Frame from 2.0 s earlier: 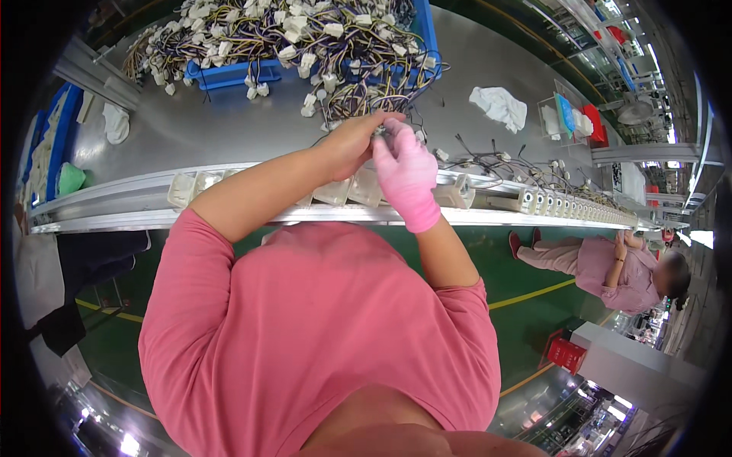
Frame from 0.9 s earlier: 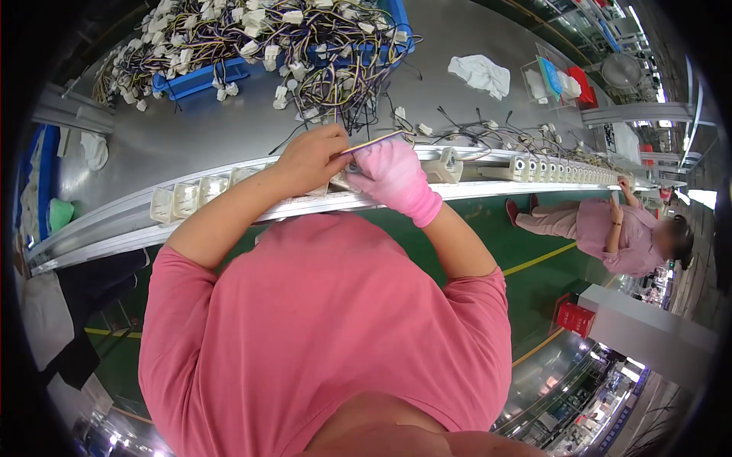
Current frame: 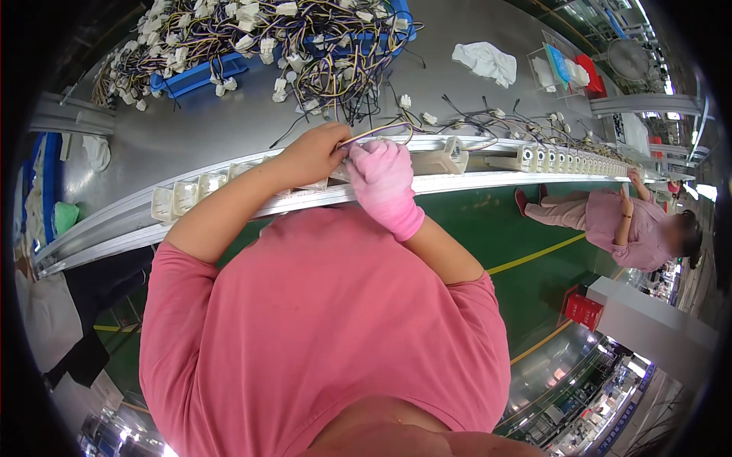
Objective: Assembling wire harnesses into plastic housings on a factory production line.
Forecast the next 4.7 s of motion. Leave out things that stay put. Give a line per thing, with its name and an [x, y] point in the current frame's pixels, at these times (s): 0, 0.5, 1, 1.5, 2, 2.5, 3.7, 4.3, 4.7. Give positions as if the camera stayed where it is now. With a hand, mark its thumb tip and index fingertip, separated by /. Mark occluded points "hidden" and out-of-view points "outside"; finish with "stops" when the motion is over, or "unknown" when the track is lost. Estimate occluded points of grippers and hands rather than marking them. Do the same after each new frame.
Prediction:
wire harness with white connector: [375, 129] [369, 133] [355, 143] [356, 145] [357, 148] [364, 147] [382, 132] stops
wire harness with white connector: hidden hidden hidden hidden hidden hidden [369, 11] [398, 60] [354, 98]
left hand: [343, 151]/[346, 144] [337, 159]/[341, 149] [342, 155]/[341, 148] [346, 154]/[343, 150] [351, 154]/[348, 148] [351, 156]/[347, 150] [354, 47]/[355, 42] [310, 67]/[300, 72] [350, 96]/[334, 136]
right hand: [351, 165]/[356, 150] [347, 169]/[349, 157] [358, 147]/[349, 129] [363, 146]/[364, 139] [364, 154]/[366, 150] [367, 148]/[359, 129] outside [495, 28]/[480, 29] [364, 84]/[349, 72]

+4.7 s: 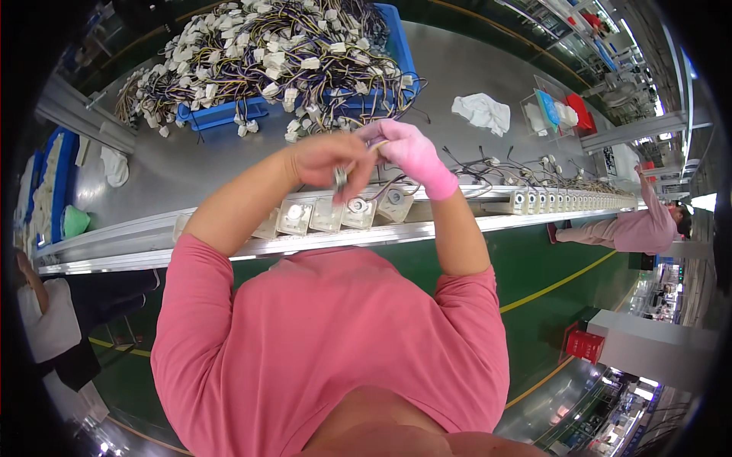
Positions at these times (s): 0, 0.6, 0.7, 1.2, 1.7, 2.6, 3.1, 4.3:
wire harness with white connector: [368, 152] [347, 146] [334, 152] [319, 178] [321, 174] [328, 183] [332, 198] [338, 198]
left hand: [368, 152]/[353, 185] [333, 133]/[356, 130] [332, 140]/[348, 142] [318, 205]/[318, 199] [314, 203]/[315, 193] [324, 209]/[324, 204] [330, 206]/[329, 200] [331, 206]/[330, 199]
right hand: [376, 139]/[363, 127] [338, 170]/[342, 148] [338, 174]/[343, 153] [328, 219]/[338, 210] [325, 214]/[330, 198] [340, 202]/[323, 180] [348, 203]/[344, 196] [348, 204]/[345, 201]

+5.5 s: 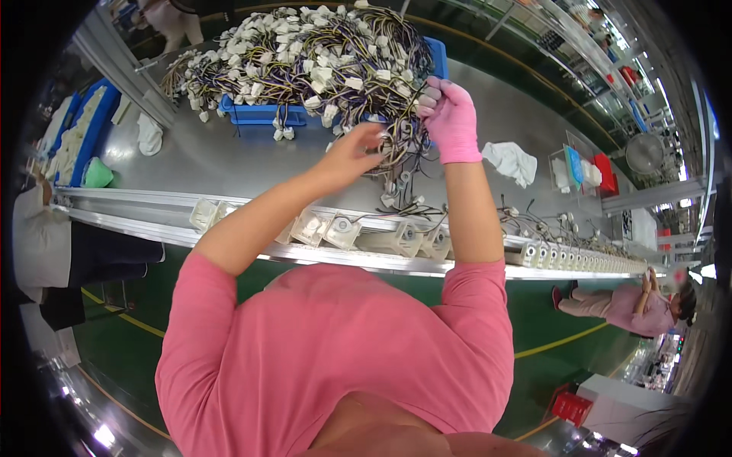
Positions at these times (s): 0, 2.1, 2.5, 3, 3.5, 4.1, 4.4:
wire harness with white connector: [409, 114] [350, 122] [308, 150] [319, 173] [327, 196] stops
left hand: [378, 159]/[379, 132] [264, 125]/[263, 154] [291, 136]/[307, 134] [323, 184]/[317, 195] [312, 212]/[315, 205] stops
right hand: [443, 82]/[431, 82] [449, 86]/[435, 73] [311, 164]/[319, 152] [322, 214]/[327, 193] [319, 228]/[330, 217] [317, 227]/[321, 214] [314, 227]/[321, 219]

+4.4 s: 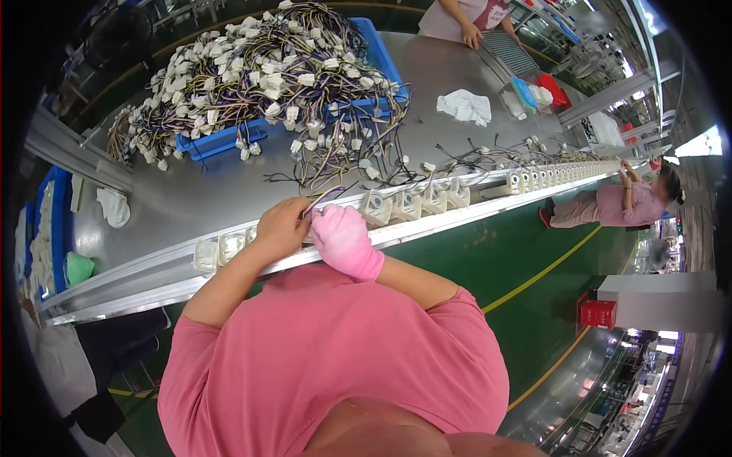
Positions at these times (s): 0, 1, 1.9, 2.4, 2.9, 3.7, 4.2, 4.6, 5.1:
wire harness with white connector: [324, 195] [314, 212] [325, 208] [330, 204] [358, 194] hidden hidden hidden hidden
wire harness with white connector: hidden hidden hidden hidden [347, 107] [354, 109] [331, 141] [254, 168] [252, 175]
white plastic housing: [311, 232] [318, 230] [331, 229] [334, 227] [351, 215] stops
left hand: [308, 219]/[305, 210] [313, 219]/[308, 214] [322, 216]/[317, 211] [318, 219]/[317, 209] [313, 214]/[314, 202] [337, 146]/[319, 155] [285, 218]/[301, 237] [188, 161]/[216, 147] [268, 162]/[285, 155]
right hand: [317, 227]/[321, 217] [332, 217]/[332, 212] [333, 215]/[338, 211] [335, 196]/[321, 177] [360, 84]/[354, 87] [417, 54]/[406, 39] [392, 64]/[395, 50] [315, 116]/[309, 118] [275, 190]/[275, 175]

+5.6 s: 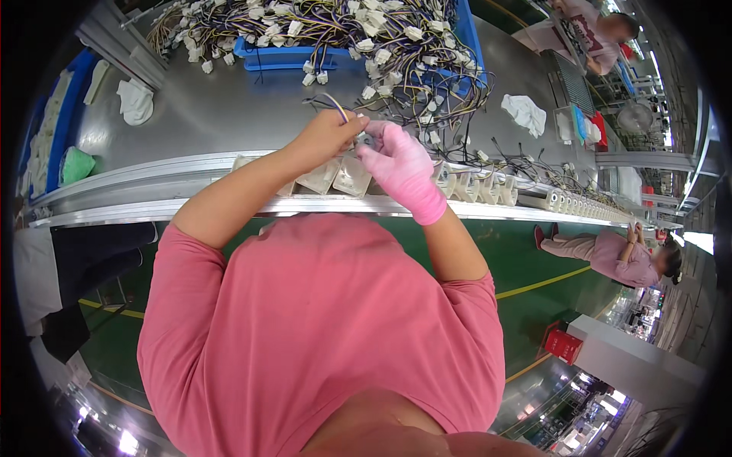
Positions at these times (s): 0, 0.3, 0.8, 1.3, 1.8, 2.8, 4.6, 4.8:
wire harness with white connector: [339, 111] [343, 135] [336, 139] [334, 139] [336, 138] [346, 128] [356, 156] [356, 158]
left hand: [366, 117]/[349, 139] [349, 161]/[347, 157] [341, 166]/[343, 155] [340, 165]/[340, 154] [340, 167]/[341, 158] [338, 161]/[342, 154] [345, 165]/[346, 157] [345, 164]/[348, 157]
right hand: [360, 150]/[365, 133] [352, 175]/[367, 167] [350, 181]/[352, 159] [349, 173]/[351, 156] [346, 180]/[348, 173] [354, 162]/[349, 145] [367, 161]/[367, 154] [368, 165]/[370, 160]

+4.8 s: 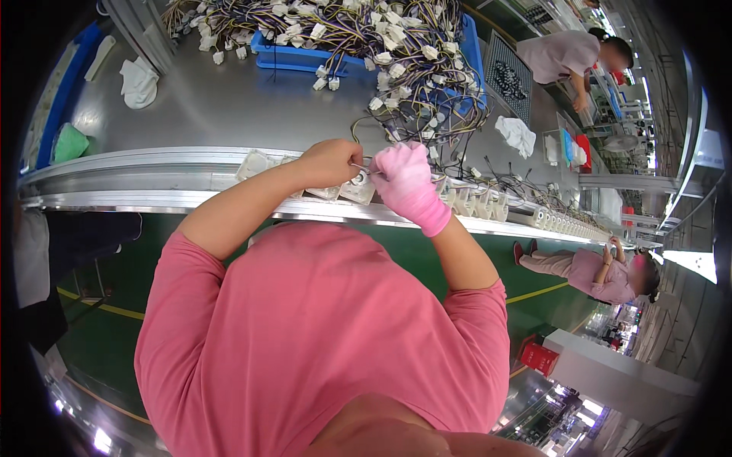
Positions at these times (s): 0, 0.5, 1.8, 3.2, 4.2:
wire harness with white connector: [364, 167] [364, 165] [379, 151] hidden hidden
wire harness with white connector: hidden hidden [479, 71] [304, 119] [342, 113]
white plastic housing: [358, 187] [356, 188] [388, 178] stops
left hand: [353, 171]/[356, 165] [357, 172]/[358, 167] [337, 153]/[338, 145] [319, 131]/[284, 171] [342, 110]/[345, 118]
right hand: [375, 174]/[378, 170] [376, 173]/[379, 172] [497, 65]/[487, 65] [316, 112]/[306, 104] [347, 144]/[354, 111]

